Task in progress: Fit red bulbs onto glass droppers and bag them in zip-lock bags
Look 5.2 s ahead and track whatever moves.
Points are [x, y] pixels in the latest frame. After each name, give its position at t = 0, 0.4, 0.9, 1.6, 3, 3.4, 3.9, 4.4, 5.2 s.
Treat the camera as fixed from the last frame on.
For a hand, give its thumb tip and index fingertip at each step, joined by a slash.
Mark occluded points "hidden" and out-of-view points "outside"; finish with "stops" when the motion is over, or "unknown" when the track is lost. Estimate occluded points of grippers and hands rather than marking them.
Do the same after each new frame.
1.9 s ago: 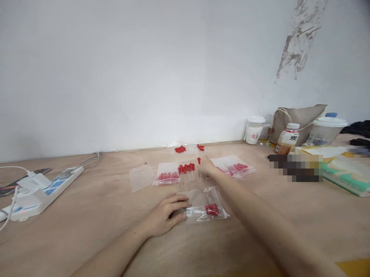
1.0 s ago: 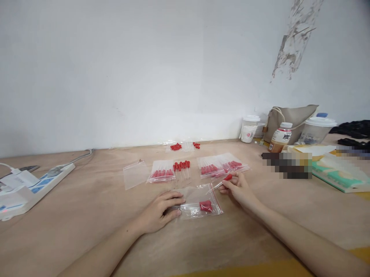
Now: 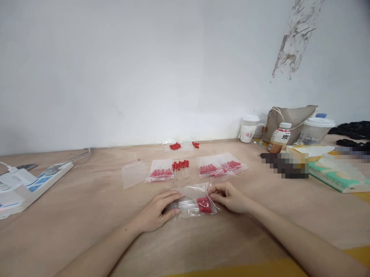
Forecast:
glass dropper with red bulb: hidden hidden [189, 166] [225, 177] hidden hidden hidden hidden hidden
glass dropper with red bulb: hidden hidden hidden [194, 170] [194, 170] [194, 171] [225, 174] [210, 187] [197, 195]
right hand: [211, 196]/[208, 198] [195, 170]/[197, 168] [186, 164]/[187, 164] [226, 172]/[231, 170] [205, 173]/[205, 173] [192, 171]/[195, 160] [223, 168]/[229, 162] [217, 183]/[217, 182] [205, 189]/[205, 192]

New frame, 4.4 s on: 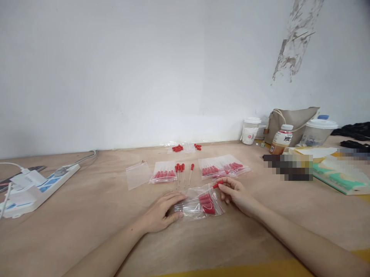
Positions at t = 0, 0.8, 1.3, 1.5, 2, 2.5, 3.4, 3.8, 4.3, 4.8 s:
clear zip-lock bag: [200, 202] [199, 203] [201, 204] [202, 205] [203, 205] [202, 207] [207, 168] stops
clear zip-lock bag: [138, 175] [138, 175] [138, 175] [138, 175] [138, 175] [138, 175] [138, 174] [147, 169] [190, 201] [193, 205]
glass dropper with red bulb: [212, 189] [200, 196] hidden hidden hidden hidden hidden hidden hidden hidden
left hand: [182, 215]/[188, 197] [183, 213]/[189, 197] [182, 214]/[191, 201] [183, 214]/[192, 201] [183, 215]/[190, 199] [183, 215]/[191, 199] [138, 181]/[137, 185] [143, 174]/[148, 169] [180, 219]/[188, 201] [182, 218]/[192, 208]
right hand: [219, 184]/[219, 183] [208, 190]/[208, 193] [209, 186]/[212, 190] [209, 192]/[214, 195] [213, 193]/[215, 194] [209, 193]/[213, 198] [212, 168]/[216, 168] [219, 169]/[219, 168] [194, 170]/[193, 171] [190, 164]/[191, 163]

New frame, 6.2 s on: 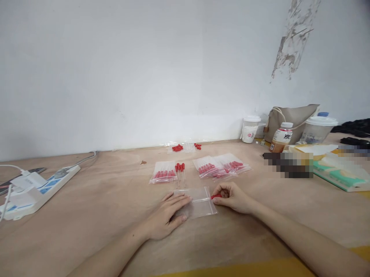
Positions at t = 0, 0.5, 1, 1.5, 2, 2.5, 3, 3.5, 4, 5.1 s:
clear zip-lock bag: [195, 202] [193, 202] [197, 204] [201, 207] stops
glass dropper with red bulb: [209, 199] [197, 202] [198, 202] [202, 207] [202, 207] [202, 206] [203, 206] [202, 207] hidden hidden
glass dropper with red bulb: [183, 172] [183, 172] [183, 172] [183, 172] [183, 172] [196, 164] [231, 182] [215, 195] [201, 204] hidden
glass dropper with red bulb: hidden hidden hidden hidden hidden hidden [176, 173] [176, 173] [176, 173] [225, 170]
right hand: [213, 201]/[215, 198] [207, 202]/[204, 200] [208, 197]/[208, 196] [219, 192]/[219, 193] [184, 173]/[184, 169] [195, 171]/[195, 160] [226, 179]/[236, 170] [224, 189]/[225, 189] [217, 197]/[213, 198] [221, 169]/[226, 156]

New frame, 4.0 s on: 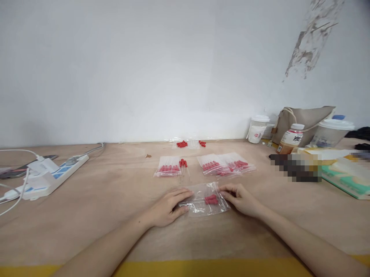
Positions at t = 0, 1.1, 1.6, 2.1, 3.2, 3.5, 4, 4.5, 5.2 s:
glass dropper with red bulb: [180, 168] [230, 167] [224, 182] [206, 194] hidden hidden hidden hidden hidden
glass dropper with red bulb: hidden [188, 167] [188, 167] [188, 167] [193, 162] [236, 166] [230, 180] [226, 181] [233, 178]
right hand: [220, 193]/[216, 194] [226, 167]/[232, 153] [228, 175]/[232, 174] [218, 194]/[216, 197] [189, 158]/[190, 156] [237, 158]/[240, 157] [231, 176]/[236, 176] [235, 179]/[236, 178] [238, 170]/[240, 173]

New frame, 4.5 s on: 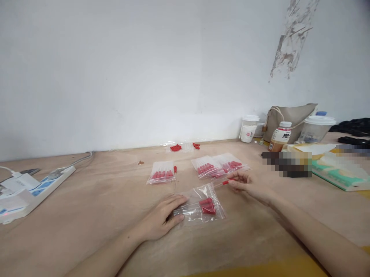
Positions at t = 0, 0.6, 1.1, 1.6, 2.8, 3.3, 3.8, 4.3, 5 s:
clear zip-lock bag: [201, 204] [200, 204] [200, 203] [198, 203] [194, 209] [200, 205] stops
glass dropper with red bulb: [220, 185] [227, 181] [212, 194] [200, 196] hidden hidden hidden hidden hidden
glass dropper with red bulb: [175, 175] [175, 175] [175, 175] [175, 175] [176, 169] [233, 175] [223, 186] [209, 192] [199, 197]
right hand: [229, 182]/[230, 181] [232, 172]/[235, 175] [215, 196]/[215, 191] [208, 192]/[205, 193] [175, 164]/[175, 160] [235, 166]/[240, 165] [222, 180]/[228, 180] [213, 193]/[214, 190] [212, 182]/[210, 184]

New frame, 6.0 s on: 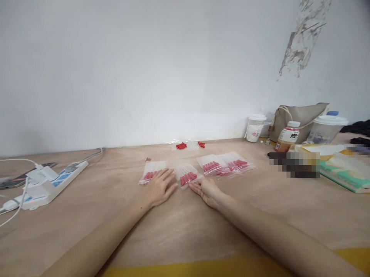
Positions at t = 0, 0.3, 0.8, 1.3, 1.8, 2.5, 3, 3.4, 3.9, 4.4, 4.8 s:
clear zip-lock bag: [187, 175] [187, 174] [189, 169] [189, 170] [187, 169] [186, 169] [188, 171] [182, 169] [189, 167] [190, 171] [192, 170]
zip-lock bag filled with droppers: [153, 172] [154, 172] [154, 172] [154, 172] [154, 172] [154, 172] [156, 170] [156, 171] [173, 168] stops
left hand: [177, 185]/[178, 176] [186, 188]/[189, 178] [181, 181]/[184, 176] [179, 178]/[179, 182] [180, 180]/[178, 183] [177, 179]/[175, 183] [168, 185]/[168, 168] [160, 169]/[162, 169] [189, 175]/[194, 173] [185, 184]/[188, 175] [183, 180]/[187, 179]
right hand: [195, 182]/[197, 178] [203, 183]/[203, 179] [203, 176]/[201, 177] [202, 175]/[205, 179] [185, 180]/[186, 180] [197, 175]/[198, 176] [200, 176]/[197, 176] [188, 177]/[183, 177] [196, 179]/[194, 168] [204, 175]/[204, 180] [205, 176]/[206, 179]

